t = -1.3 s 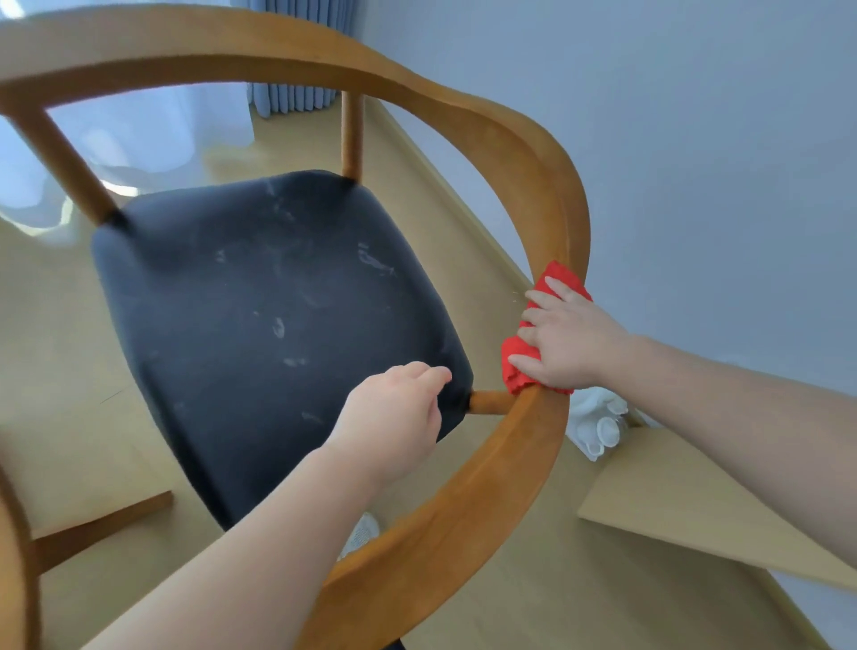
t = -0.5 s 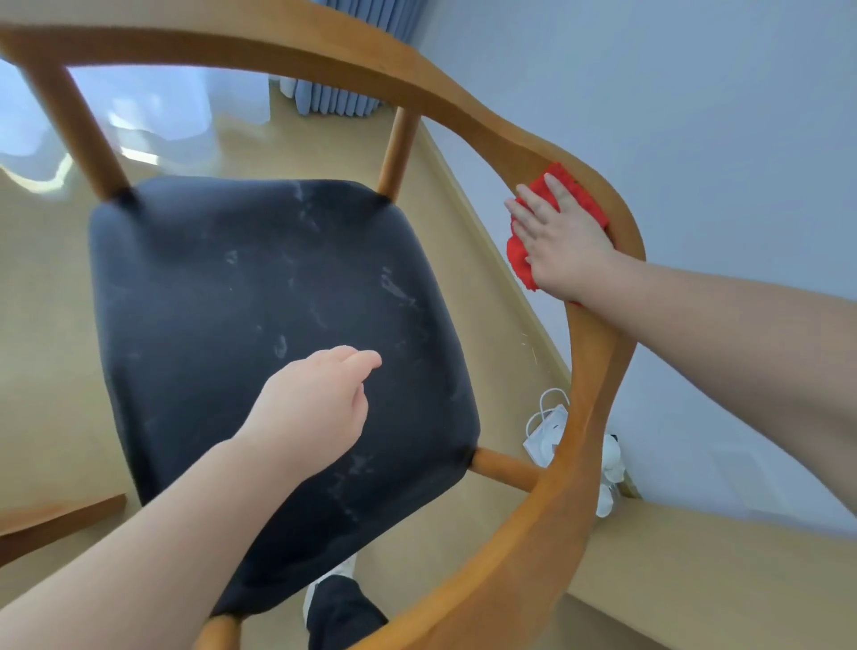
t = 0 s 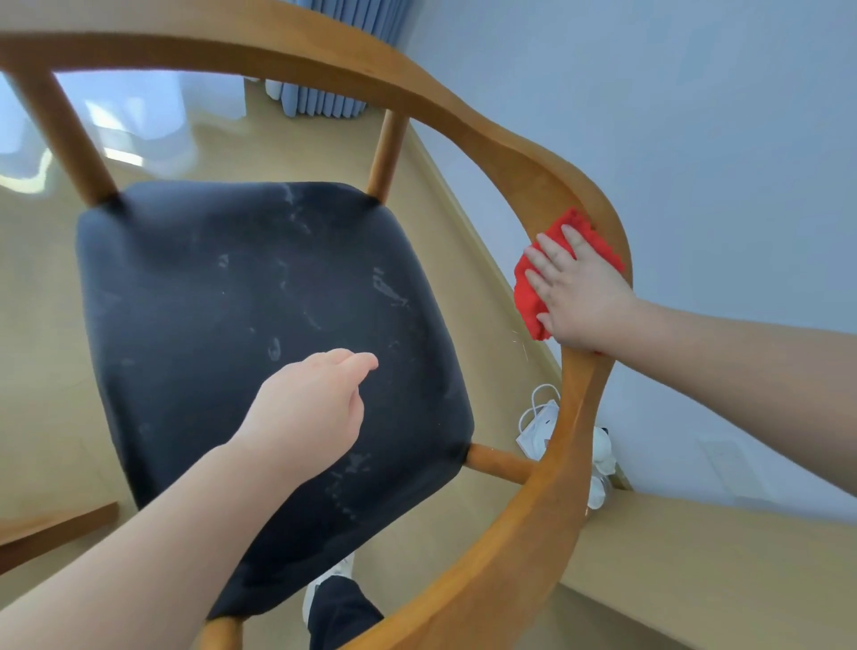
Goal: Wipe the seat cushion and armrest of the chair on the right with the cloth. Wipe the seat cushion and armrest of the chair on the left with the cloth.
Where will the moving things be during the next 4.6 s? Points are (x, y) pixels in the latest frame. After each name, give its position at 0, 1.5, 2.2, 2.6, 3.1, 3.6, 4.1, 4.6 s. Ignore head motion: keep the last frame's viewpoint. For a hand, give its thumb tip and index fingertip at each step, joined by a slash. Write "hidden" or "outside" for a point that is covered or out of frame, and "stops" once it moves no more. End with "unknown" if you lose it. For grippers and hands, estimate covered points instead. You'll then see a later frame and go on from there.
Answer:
red cloth: (565, 268) (501, 160) (471, 520) outside hidden hidden hidden hidden
left hand: (349, 376)/(375, 348) (347, 338)/(371, 313) (79, 468)/(170, 397) unknown
right hand: (533, 311)/(527, 260) (492, 207)/(463, 170) (460, 491)/(483, 506) outside unknown

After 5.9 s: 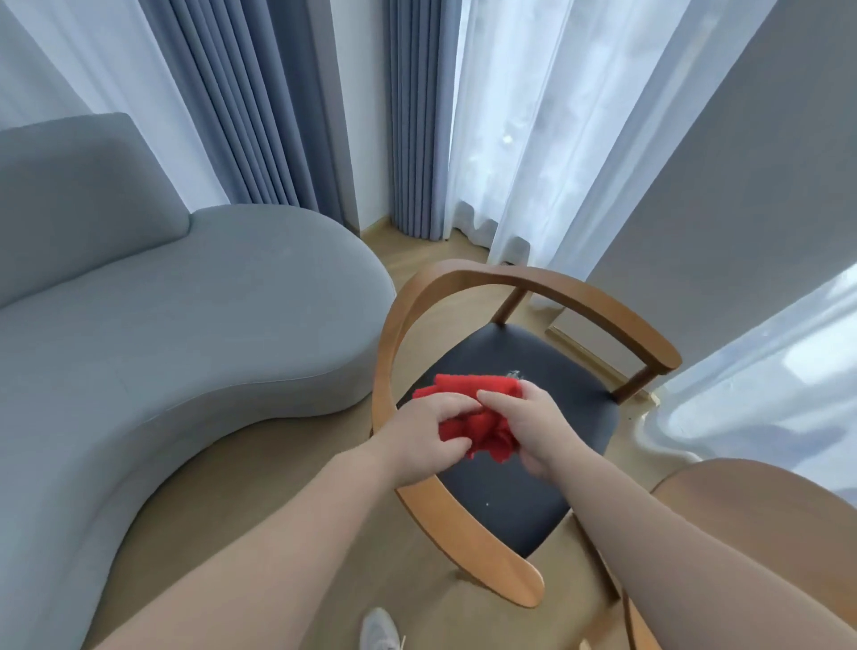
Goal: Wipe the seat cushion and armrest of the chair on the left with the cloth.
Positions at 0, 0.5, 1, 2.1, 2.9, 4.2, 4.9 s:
red cloth: (473, 411) (467, 392) (429, 404) (416, 401) (431, 390) (465, 379) (437, 474)
left hand: (470, 440)/(493, 415) (408, 402)/(392, 377) (396, 414)/(380, 392) (393, 415)/(379, 392) (394, 415)/(380, 392) (402, 415)/(392, 393) (405, 411)/(393, 390)
right hand: (478, 395)/(478, 396) (481, 402)/(477, 388) (438, 437)/(438, 423) (432, 423)/(412, 417) (429, 411)/(412, 395) (480, 401)/(463, 392) (440, 510)/(415, 500)

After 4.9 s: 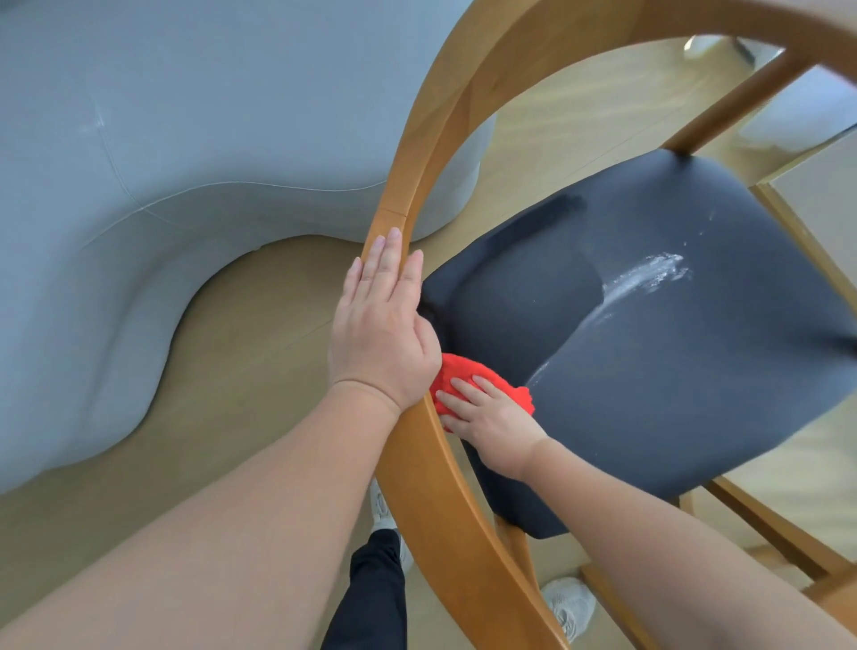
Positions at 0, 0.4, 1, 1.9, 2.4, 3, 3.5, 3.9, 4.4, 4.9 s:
red cloth: (477, 383) (489, 401) (533, 348) (504, 446) (513, 455) (646, 365) (591, 440) (531, 484) (686, 437) (730, 424)
left hand: (413, 302)/(413, 248) (422, 367)/(393, 302) (432, 407)/(397, 342) (431, 406)/(396, 342) (440, 407)/(415, 338) (508, 458)/(494, 454) (511, 476)/(491, 475) (514, 477)/(495, 474) (524, 474)/(498, 469) (517, 473)/(491, 478)
right hand: (465, 434)/(434, 409) (485, 450)/(452, 417) (565, 391)/(541, 381) (498, 494)/(468, 470) (531, 501)/(495, 481) (649, 415)/(625, 391) (574, 495)/(560, 458) (542, 552)/(515, 513) (692, 491)/(673, 454) (709, 470)/(719, 428)

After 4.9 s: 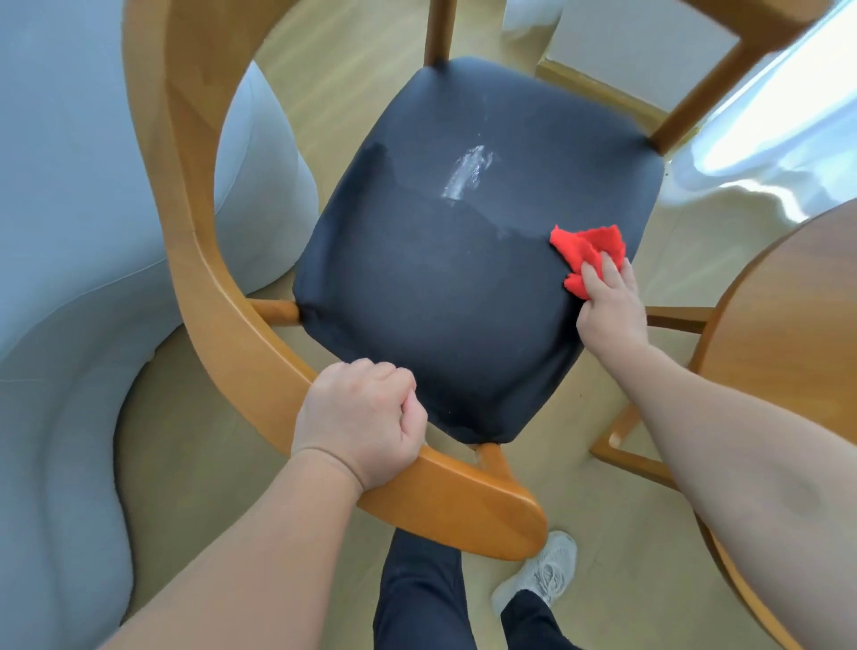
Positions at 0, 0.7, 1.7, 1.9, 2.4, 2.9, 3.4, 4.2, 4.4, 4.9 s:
red cloth: (591, 256) (560, 227) (617, 140) (591, 159) (502, 216) (519, 167) (592, 97) (441, 207) (445, 187) (508, 64)
left hand: (411, 388)/(401, 408) (439, 312)/(438, 315) (443, 330)/(463, 288) (437, 329)/(456, 285) (417, 339)/(431, 292) (416, 329)/(429, 284) (412, 326)/(428, 281) (392, 322)/(410, 276) (396, 306)/(412, 272) (387, 314)/(403, 268)
right hand: (596, 300)/(587, 264) (577, 259)/(556, 236) (633, 167)/(621, 143) (591, 195)/(572, 185) (504, 257)/(492, 242) (541, 177)/(527, 192) (593, 117)/(585, 106) (462, 240)/(434, 218) (464, 204)/(445, 203) (523, 83)/(511, 69)

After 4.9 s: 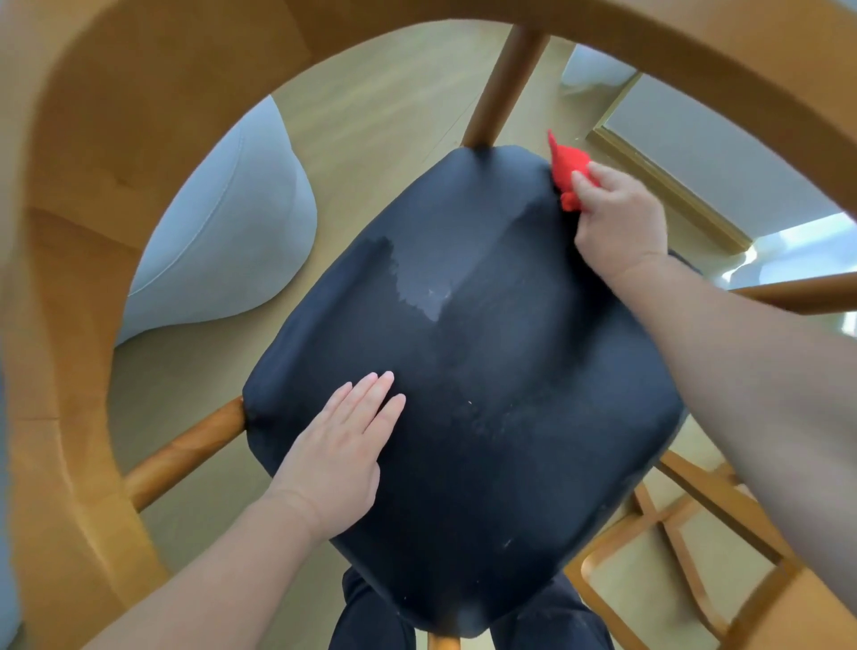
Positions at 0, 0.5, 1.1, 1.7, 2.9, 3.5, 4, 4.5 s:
red cloth: (572, 174) (475, 239) (382, 266) (459, 187) (397, 209) (457, 215) (434, 300) (510, 423)
left hand: (355, 466)/(388, 404) (360, 460)/(391, 403) (344, 449)/(372, 398) (349, 428)/(377, 372) (332, 410)/(361, 351) (336, 373)/(363, 315) (318, 388)/(348, 333) (343, 402)/(378, 337)
right hand: (586, 203)/(574, 178) (474, 278)/(459, 262) (376, 322)/(362, 281) (495, 226)/(461, 204) (408, 216)/(377, 211) (490, 239)/(458, 227) (468, 344)/(437, 325) (526, 503)/(475, 474)

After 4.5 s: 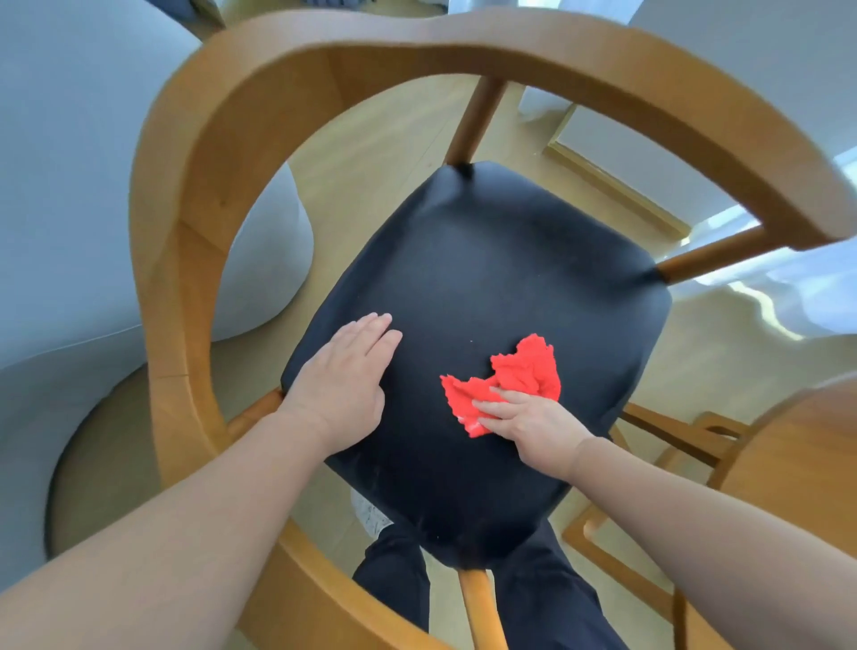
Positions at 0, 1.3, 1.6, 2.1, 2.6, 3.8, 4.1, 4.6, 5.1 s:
red cloth: (506, 385) hidden hidden outside outside outside outside (281, 613) (232, 552)

